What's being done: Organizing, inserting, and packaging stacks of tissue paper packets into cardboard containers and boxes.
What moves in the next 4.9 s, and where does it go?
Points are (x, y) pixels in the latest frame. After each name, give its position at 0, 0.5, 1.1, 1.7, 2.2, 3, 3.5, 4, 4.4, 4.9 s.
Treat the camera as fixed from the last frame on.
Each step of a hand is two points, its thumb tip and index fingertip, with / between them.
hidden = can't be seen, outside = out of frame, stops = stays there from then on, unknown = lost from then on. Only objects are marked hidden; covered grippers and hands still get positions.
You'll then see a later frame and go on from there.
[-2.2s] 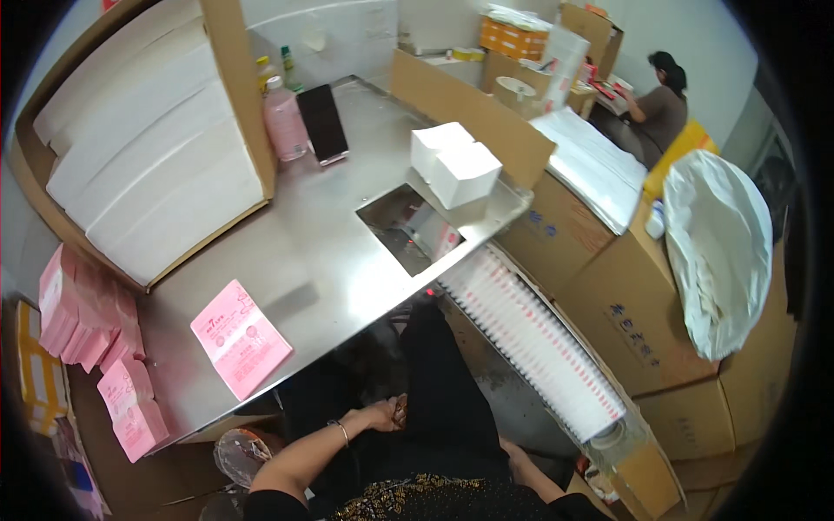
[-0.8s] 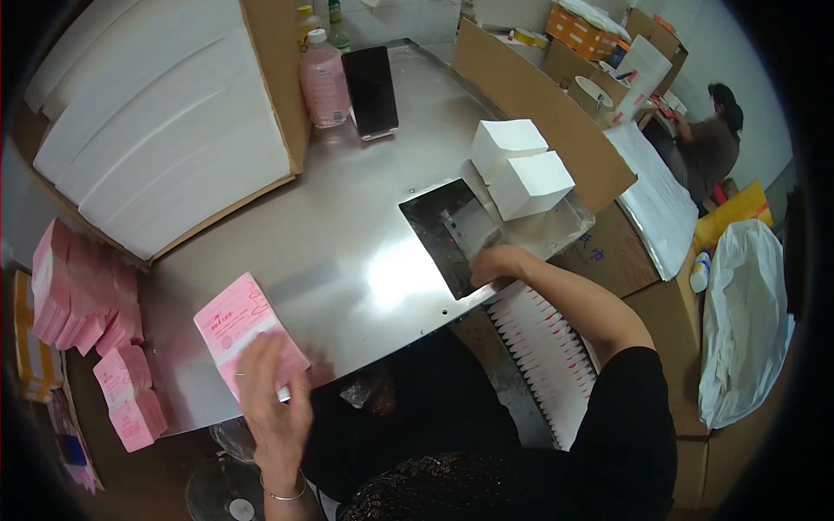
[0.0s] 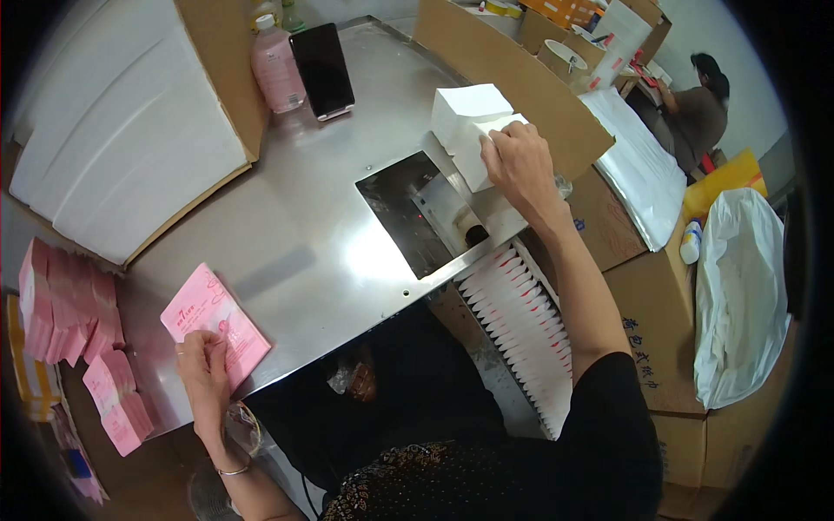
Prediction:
pink plastic tissue wrapper: (215, 326) (323, 280) (350, 268) (360, 268) (362, 261) (448, 215) hidden hidden hidden hidden
pink plastic tissue wrapper: hidden (215, 334) (215, 334) (215, 334) (215, 334) (214, 321) (345, 263) (349, 287) (360, 279) (330, 235)
folded white tissue: (499, 128) (493, 142) (357, 297) (345, 296) hidden hidden hidden hidden hidden hidden
folded white tissue: hidden hidden hidden (508, 141) (369, 283) hidden hidden hidden hidden hidden
folded white tissue: hidden hidden hidden hidden hidden (499, 140) (427, 208) (339, 294) (365, 303) hidden
left hand: (216, 347)/(210, 341) (340, 300)/(329, 306) (365, 319)/(338, 271) (372, 300)/(340, 267) (370, 322)/(350, 262) (228, 358)/(221, 335) (364, 320)/(331, 267) (377, 304)/(334, 270) (375, 313)/(339, 285) (355, 321)/(336, 260)
right hand: (484, 146)/(494, 145) (495, 155)/(495, 146) (379, 318)/(362, 298) (492, 160)/(499, 156) (372, 304)/(356, 285) (492, 159)/(495, 151) (352, 299)/(349, 277) (481, 157)/(491, 155) (500, 163)/(496, 149) (351, 267)/(338, 244)

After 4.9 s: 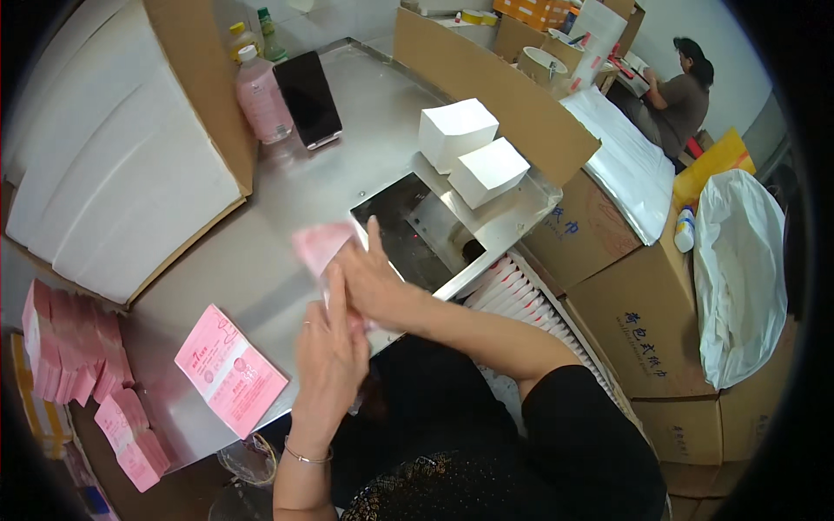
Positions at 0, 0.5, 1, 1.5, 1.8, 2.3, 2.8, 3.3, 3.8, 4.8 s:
pink plastic tissue wrapper: (332, 260) (433, 235) (433, 235) hidden hidden hidden hidden hidden hidden hidden
pink plastic tissue wrapper: (231, 370) (231, 370) (366, 304) (335, 301) (356, 292) (359, 287) (369, 247) (387, 294) (336, 251) (449, 239)
pink plastic tissue wrapper: hidden hidden (233, 368) (233, 368) (233, 368) (233, 368) (233, 368) (233, 368) (233, 368) (362, 304)
folded white tissue: hidden hidden (492, 160) (339, 290) (344, 305) hidden hidden hidden hidden hidden
folded white tissue: hidden hidden hidden hidden (494, 166) (371, 324) (352, 245) (379, 262) hidden hidden
left hand: (364, 342)/(341, 285) (230, 392)/(217, 374) (363, 335)/(354, 299) (362, 325)/(333, 285) (375, 322)/(344, 290) (368, 338)/(351, 291) (388, 332)/(384, 300) (372, 326)/(352, 295) (373, 329)/(343, 273) (365, 332)/(367, 316)
right hand: (355, 290)/(341, 268) (461, 190)/(465, 178) (483, 191)/(476, 169) (372, 301)/(360, 286) (479, 185)/(486, 183) (394, 330)/(371, 311) (386, 254)/(357, 230) (409, 264)/(373, 248) (348, 276)/(346, 263) (483, 184)/(488, 172)

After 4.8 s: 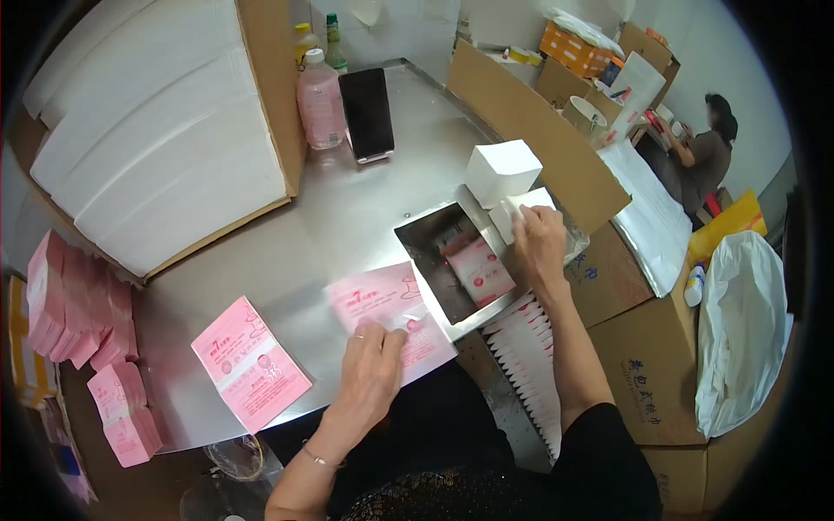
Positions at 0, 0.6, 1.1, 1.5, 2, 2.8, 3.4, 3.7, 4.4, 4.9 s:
pink plastic tissue wrapper: (391, 320) (390, 303) (372, 319) (389, 310) (400, 267) (479, 270) hidden hidden hidden hidden
pink plastic tissue wrapper: (250, 363) (250, 363) (250, 363) (250, 363) (250, 363) (358, 321) (352, 303) (352, 298) (379, 301) (378, 301)
folded white tissue: (526, 204) (388, 329) (366, 320) hidden hidden hidden hidden hidden hidden hidden
folded white tissue: hidden hidden hidden hidden hidden (528, 213) (378, 298) (369, 306) (374, 311) (381, 325)
left hand: (391, 348)/(396, 333) (396, 359)/(383, 318) (395, 344)/(370, 309) (414, 349)/(375, 315) (400, 355)/(387, 298) (359, 363)/(366, 330) (382, 357)/(353, 316) (371, 337)/(341, 300) (404, 341)/(375, 301) (416, 337)/(377, 308)
right hand: (517, 221)/(523, 210) (427, 322)/(412, 303) (492, 236)/(499, 224) (523, 226)/(521, 217) (398, 292)/(392, 277) (523, 227)/(520, 211) (394, 315)/(374, 284) (399, 318)/(374, 302) (512, 232)/(518, 229) (512, 232)/(516, 235)

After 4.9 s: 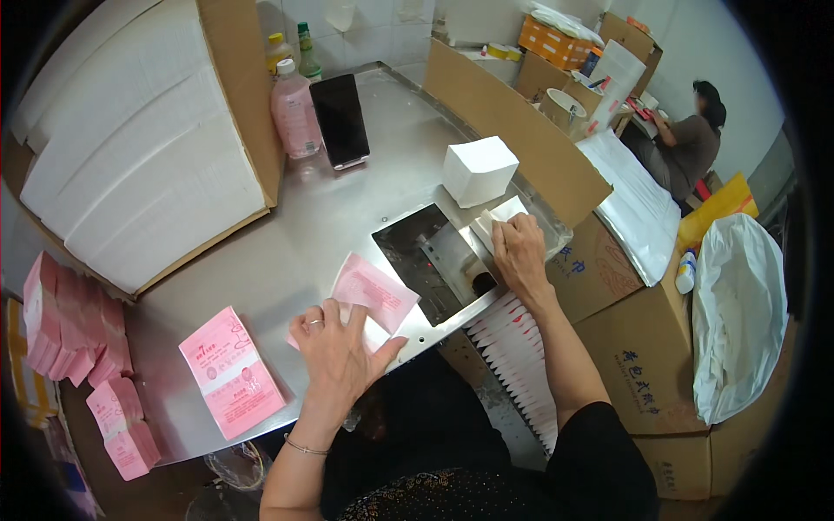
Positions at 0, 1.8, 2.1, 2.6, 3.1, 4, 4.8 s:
pink plastic tissue wrapper: (361, 306) (466, 271) hidden hidden hidden hidden hidden
pink plastic tissue wrapper: (232, 373) (232, 373) (228, 349) (368, 316) (365, 311) (369, 315) (372, 306)
folded white tissue: hidden (507, 220) (502, 215) (377, 362) (357, 315) hidden hidden
folded white tissue: hidden hidden hidden hidden (505, 223) (509, 216) (380, 342)
left hand: (399, 340)/(359, 313) (270, 393)/(240, 358) (227, 378)/(215, 361) (385, 363)/(361, 326) (380, 342)/(354, 310) (377, 343)/(363, 325) (373, 361)/(364, 309)
right hand: (493, 229)/(498, 232) (496, 242)/(502, 235) (494, 234)/(497, 234) (391, 375)/(374, 358) (486, 243)/(493, 235) (507, 229)/(505, 231) (389, 369)/(369, 351)

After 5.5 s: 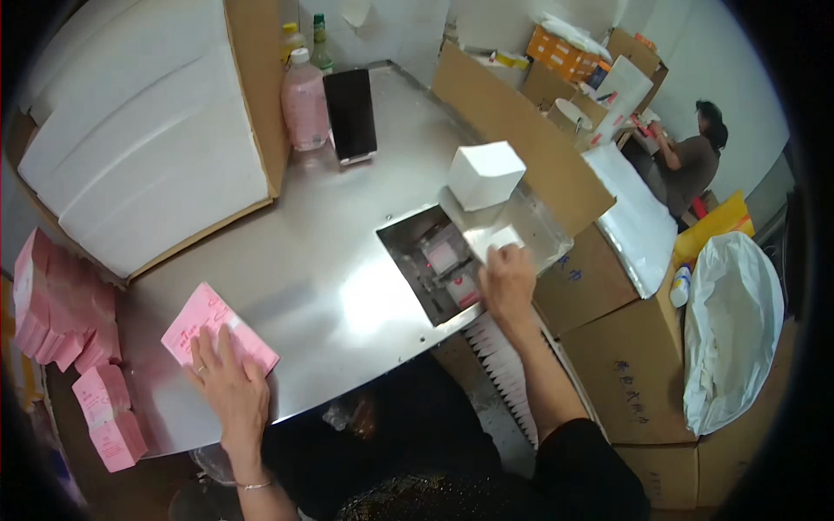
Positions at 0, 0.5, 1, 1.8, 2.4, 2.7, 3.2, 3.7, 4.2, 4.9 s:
pink plastic tissue wrapper: (216, 333) (220, 335) (280, 308) (339, 303) (357, 305) (363, 305) (365, 271) (464, 268) (464, 268) hidden
pink plastic tissue wrapper: hidden hidden (214, 341) (214, 341) (214, 341) (214, 341) (214, 341) (214, 341) (284, 311) (360, 299)
tall stack of white tissues: (486, 175) (486, 175) (486, 175) (486, 175) (486, 175) (486, 175) (486, 175) (481, 173) (494, 209) (498, 214)
folded white tissue: (499, 244) (479, 150) (488, 155) (430, 239) (368, 326) hidden hidden hidden hidden hidden
folded white tissue: hidden hidden hidden hidden hidden hidden hidden hidden (508, 193) (377, 341)
left hand: (238, 364)/(216, 328) (224, 368)/(217, 362) (290, 354)/(285, 349) (378, 344)/(347, 295) (382, 341)/(345, 322) (382, 341)/(361, 321) (370, 352)/(361, 299) (224, 371)/(211, 353) (289, 358)/(291, 346) (372, 359)/(353, 310)
right hand: (481, 268)/(489, 251) (480, 159)/(488, 158) (475, 171)/(486, 173) (365, 332)/(355, 316) (476, 171)/(479, 174) (486, 174)/(485, 159) (373, 295)/(372, 281) (466, 184)/(480, 151) (489, 217)/(497, 207) (390, 361)/(374, 344)

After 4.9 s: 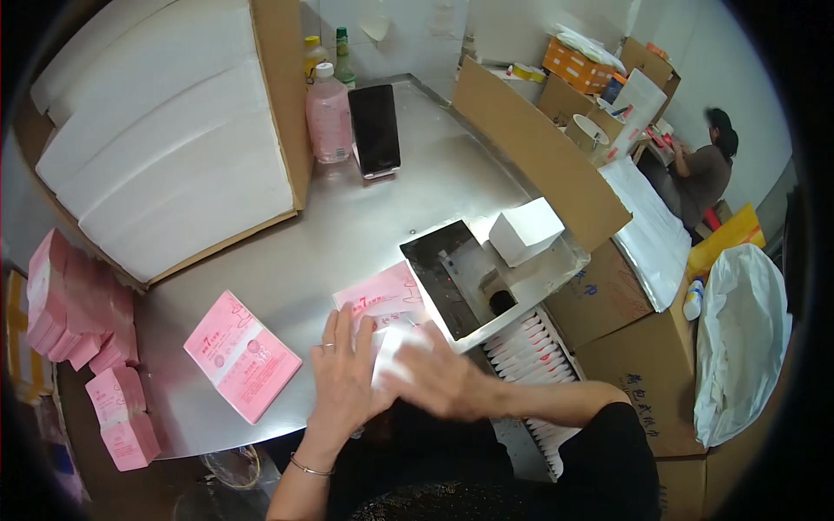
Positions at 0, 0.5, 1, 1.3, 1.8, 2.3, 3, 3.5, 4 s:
pink plastic tissue wrapper: (383, 313) (383, 335) (402, 331) (409, 333) (441, 279) (476, 278) hidden hidden hidden
pink plastic tissue wrapper: (242, 357) (242, 357) (242, 357) (242, 357) (242, 357) (240, 342) (364, 310) (380, 327) (390, 297)
folded white tissue: (397, 353) (380, 343) (413, 344) (423, 348) hidden hidden hidden hidden hidden
folded white tissue: hidden (528, 213) (529, 210) (509, 228) hidden hidden hidden hidden hidden
folded white tissue: hidden hidden hidden hidden hidden (527, 213) (438, 278) (358, 331) hidden
left hand: (392, 370)/(375, 322) (398, 355)/(379, 318) (410, 352)/(389, 333) (403, 362)/(399, 334) (375, 384)/(377, 341) (247, 384)/(244, 364) (391, 354)/(364, 310) (391, 349)/(366, 322) (401, 370)/(397, 310)
right hand: (409, 373)/(395, 356) (515, 232)/(522, 222) (526, 229)/(526, 228) (509, 255)/(504, 235) (437, 283)/(433, 274) (518, 229)/(522, 232) (393, 335)/(389, 326) (521, 235)/(520, 228) (402, 318)/(391, 297)

